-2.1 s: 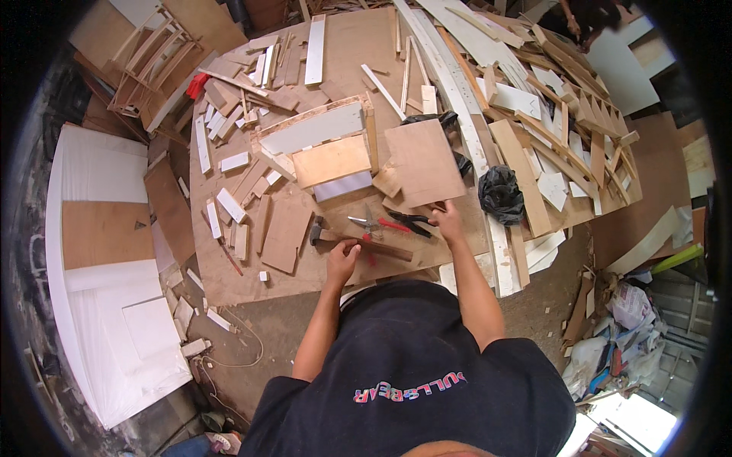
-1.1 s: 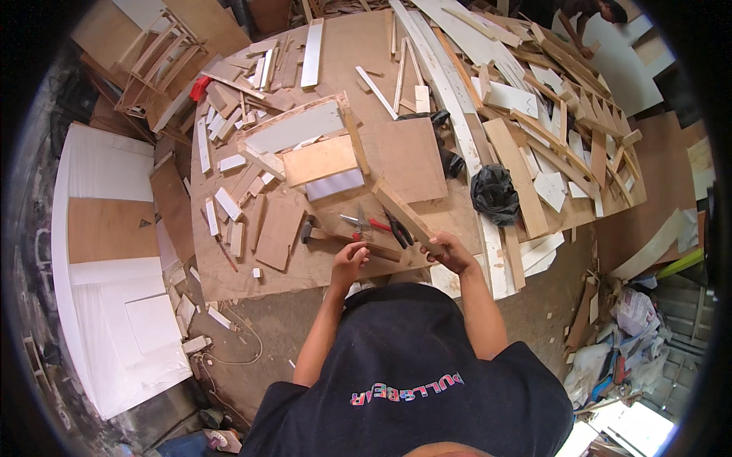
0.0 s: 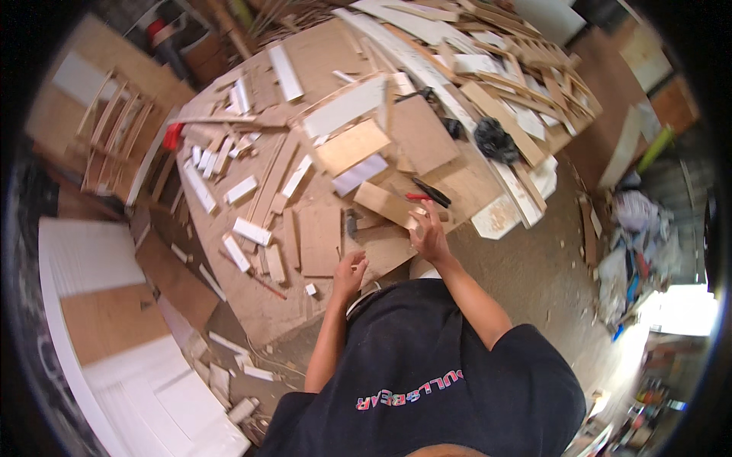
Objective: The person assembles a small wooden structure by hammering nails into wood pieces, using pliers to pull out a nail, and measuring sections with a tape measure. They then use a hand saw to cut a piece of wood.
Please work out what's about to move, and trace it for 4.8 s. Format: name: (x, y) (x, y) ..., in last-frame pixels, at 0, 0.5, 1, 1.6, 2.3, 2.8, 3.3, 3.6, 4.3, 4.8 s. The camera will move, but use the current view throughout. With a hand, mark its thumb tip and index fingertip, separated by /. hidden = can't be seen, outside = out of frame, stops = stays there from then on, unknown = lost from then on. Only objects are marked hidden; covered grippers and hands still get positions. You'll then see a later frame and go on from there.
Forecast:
square plywood sheet: (422, 134) (422, 134) (419, 130) (484, 128) stops
flat wooden block: (405, 165) (405, 165) (404, 155) (402, 145) (452, 149) (405, 78) (362, 67) (391, 59) (396, 61) (412, 156)
left hand: (366, 261)/(363, 253) (405, 233)/(404, 225) (406, 172)/(384, 157) (416, 172)/(393, 169) (464, 201)/(458, 182) (310, 151)/(279, 138) (294, 130)/(316, 133) (297, 132)/(324, 136) (306, 148)/(331, 144) (333, 146)/(310, 140)
right hand: (414, 230)/(414, 210) (443, 222)/(445, 205) (434, 153)/(430, 158) (502, 152)/(499, 150) (440, 173)/(439, 153) (414, 104)/(414, 74) (366, 95)/(364, 70) (388, 88)/(387, 63) (396, 93)/(395, 68) (417, 169)/(419, 153)

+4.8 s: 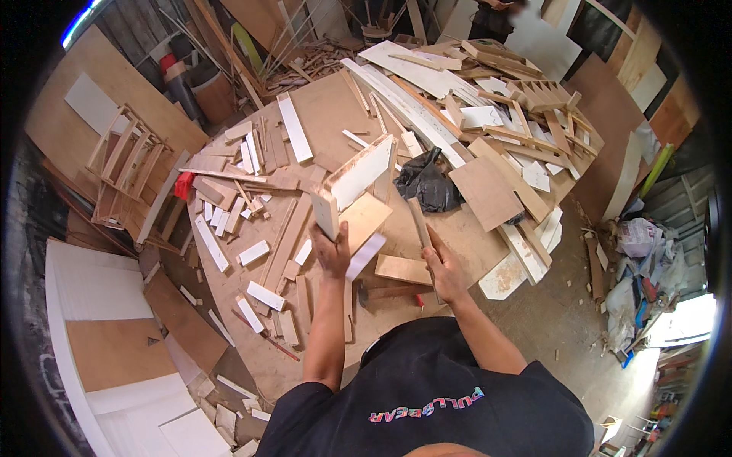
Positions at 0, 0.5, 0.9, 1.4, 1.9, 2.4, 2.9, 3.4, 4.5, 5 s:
flat wooden block: (422, 232) (440, 230) (444, 212) (451, 223) stops
small wooden structure with white panels: (357, 206) (332, 196) (370, 215) (377, 192) (373, 233) (368, 283) (376, 309) (394, 351) (335, 313) (337, 319)
left hand: (345, 223)/(322, 215) (296, 178)/(266, 162) (332, 188)/(316, 166) (332, 200)/(327, 191) (342, 208)/(316, 183) (326, 307)/(319, 296) (326, 328)/(314, 313) (359, 396)/(348, 387) (293, 343)/(277, 330) (375, 342)/(376, 331)
right hand: (427, 249)/(428, 230) (440, 225)/(436, 220) (441, 221)/(451, 201) (417, 186)/(419, 159) (415, 219)/(414, 216) (412, 263)/(410, 262) (441, 272)/(424, 276) (465, 334)/(446, 331) (390, 322)/(388, 324) (406, 328)/(401, 321)

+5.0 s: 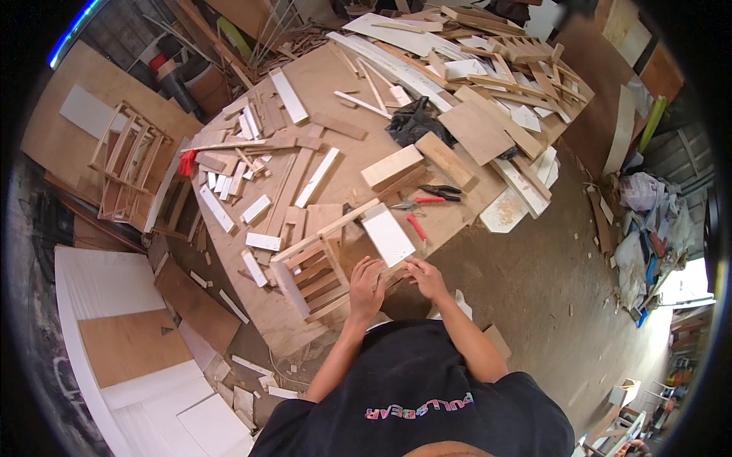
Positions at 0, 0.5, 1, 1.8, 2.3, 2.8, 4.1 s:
thin white wooden strip: (363, 104) (363, 104) (363, 104) (363, 104) (363, 104) (353, 97) (380, 205)
left hand: (380, 276)/(380, 264) (435, 260)/(432, 252) (442, 238)/(438, 231) (432, 222)/(428, 217) (399, 210)/(398, 206) (378, 237)/(364, 231) (385, 241)/(354, 231)
right hand: (411, 265)/(407, 260) (469, 240)/(464, 238) (473, 229)/(469, 225) (452, 195)/(447, 194) (384, 127)/(384, 117) (383, 116)/(386, 112) (409, 239)/(403, 223)

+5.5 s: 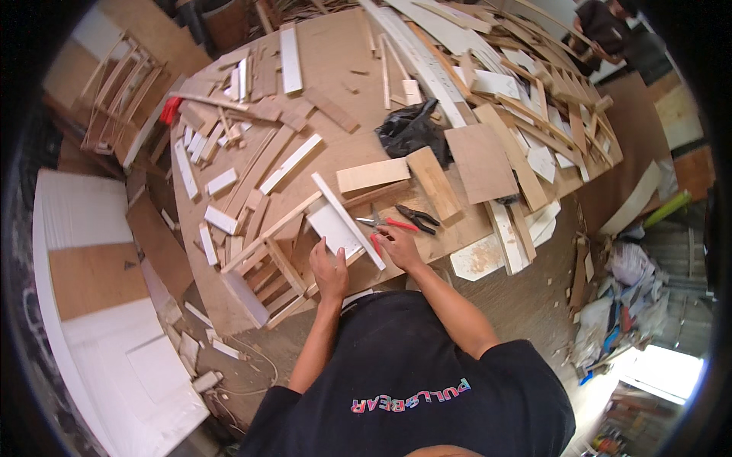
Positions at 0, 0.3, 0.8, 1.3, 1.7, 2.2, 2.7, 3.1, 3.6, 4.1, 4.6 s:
left hand: (341, 251)/(323, 239) (377, 248)/(375, 239) (499, 249)/(498, 247) (529, 257)/(528, 254) (532, 244)/(529, 239) (480, 281)/(477, 273) (466, 279)/(465, 273) (490, 257)/(489, 252) (533, 216)/(530, 214) (567, 182)/(563, 180) (574, 157)/(571, 157)
right hand: (377, 237)/(378, 229) (412, 239)/(407, 231) (518, 238)/(512, 233) (552, 251)/(546, 246) (543, 236)/(535, 231) (498, 270)/(488, 264) (494, 265)/(487, 257) (520, 241)/(514, 233) (547, 221)/(539, 215) (583, 189)/(578, 185) (593, 168)/(589, 166)

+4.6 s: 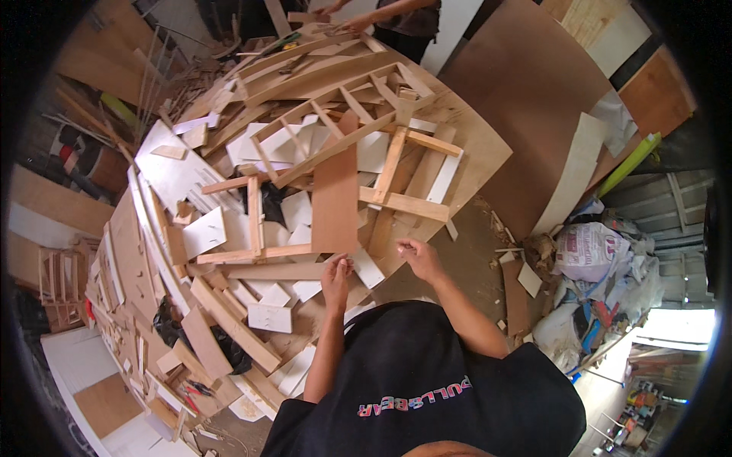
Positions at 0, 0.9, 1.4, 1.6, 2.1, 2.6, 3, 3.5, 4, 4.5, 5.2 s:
H-shaped wooden frame: (403, 174) (400, 173) (401, 158) (400, 155) (400, 150) (402, 155) (402, 155) hidden hidden hidden hidden
left hand: (345, 261)/(348, 256) (410, 218)/(383, 225) (420, 198)/(410, 197) (411, 200)/(406, 201) (385, 228)/(380, 226) (363, 324)/(357, 319) (321, 413)/(316, 407) (272, 455)/(271, 450) outside/(230, 456) (230, 426)/(232, 423) (240, 411)/(242, 408)
right hand: (401, 250)/(399, 243) (430, 200)/(424, 195) (435, 194)/(429, 185) (435, 200)/(423, 184) (411, 211)/(398, 199) (397, 316)/(381, 311) (316, 393)/(306, 388) (251, 444)/(247, 439) (230, 448)/(229, 443) (231, 408)/(230, 404) (237, 391)/(236, 388)

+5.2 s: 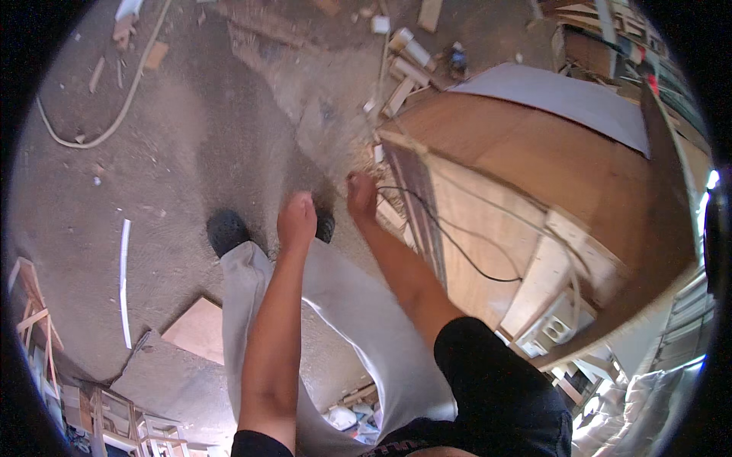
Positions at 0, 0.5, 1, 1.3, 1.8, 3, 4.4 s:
small wooden structure with white panels: (599, 316) (599, 316) (599, 316) (593, 291) (618, 319) (652, 362) (581, 325)
thin white wooden strip: (579, 332) (579, 332) (579, 332) (585, 309) (610, 344) (653, 359) (620, 328)
black pen: hidden (450, 454) (559, 357) (558, 321) (592, 346) (638, 357) (582, 344)
left hand: (306, 201)/(307, 200) (243, 381)/(245, 362) (587, 385)/(588, 363) (589, 317)/(607, 291) (617, 316)/(625, 300) (656, 366)/(666, 336) (592, 299)/(576, 281)
right hand: (347, 182)/(348, 176) outside/(446, 442) (565, 357)/(560, 347) (560, 324)/(554, 316) (600, 347)/(593, 337) (644, 362)/(644, 351) (587, 351)/(587, 328)

